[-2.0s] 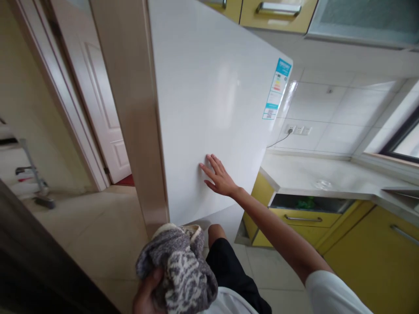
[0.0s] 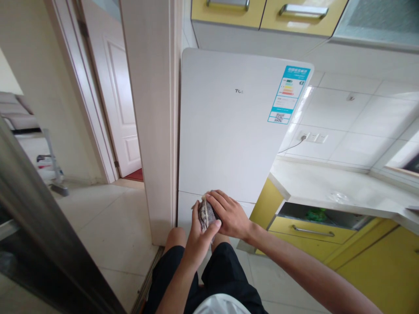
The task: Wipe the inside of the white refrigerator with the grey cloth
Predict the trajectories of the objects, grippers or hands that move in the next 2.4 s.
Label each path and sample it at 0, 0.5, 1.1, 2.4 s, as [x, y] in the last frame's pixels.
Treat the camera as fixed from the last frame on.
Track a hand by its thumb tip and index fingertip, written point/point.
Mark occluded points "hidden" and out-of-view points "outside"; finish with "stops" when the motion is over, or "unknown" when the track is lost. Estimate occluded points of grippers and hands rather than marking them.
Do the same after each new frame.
grey patterned cloth: [207, 215] [227, 208] [217, 220] [228, 246]
left hand: [216, 218]/[200, 201] [218, 230]/[204, 217] [232, 235]/[207, 212] [220, 241]/[212, 235]
right hand: [210, 220]/[203, 195] [231, 206]/[235, 190] [228, 221]/[222, 203] [252, 254]/[235, 231]

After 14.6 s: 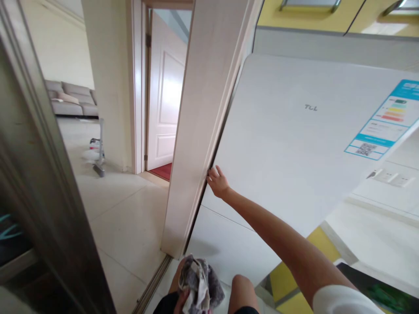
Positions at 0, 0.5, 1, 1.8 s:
grey patterned cloth: [199, 284] [205, 285] [198, 286] [188, 287]
left hand: [182, 283]/[191, 269] [189, 250]/[194, 241] unknown
right hand: [211, 185]/[205, 178] [207, 185]/[204, 180] [203, 210]/[200, 196] unknown

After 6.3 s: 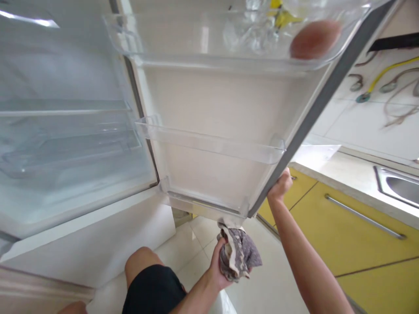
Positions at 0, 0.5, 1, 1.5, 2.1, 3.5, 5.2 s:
grey patterned cloth: [238, 253] [256, 254] [244, 253] [146, 197] [179, 178] [217, 200] [247, 173]
left hand: [226, 235]/[236, 242] [253, 246]/[258, 249] [236, 239]/[239, 237] [159, 208]/[149, 200] [186, 188]/[182, 183] [217, 198]/[215, 198] [256, 173]/[253, 156]

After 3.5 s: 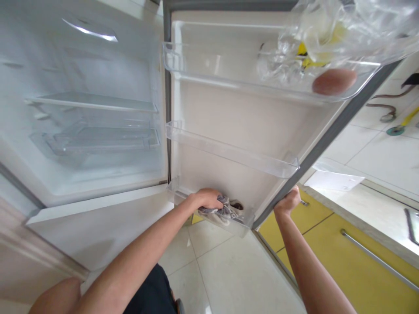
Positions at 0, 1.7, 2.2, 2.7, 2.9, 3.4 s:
grey patterned cloth: [221, 209] [256, 187] [250, 211] [229, 214] [211, 207] [196, 194]
left hand: [221, 207]/[220, 207] [265, 189]/[265, 172] [252, 210]/[257, 205] [233, 209]/[230, 207] [214, 202]/[211, 200] [188, 183]/[191, 182]

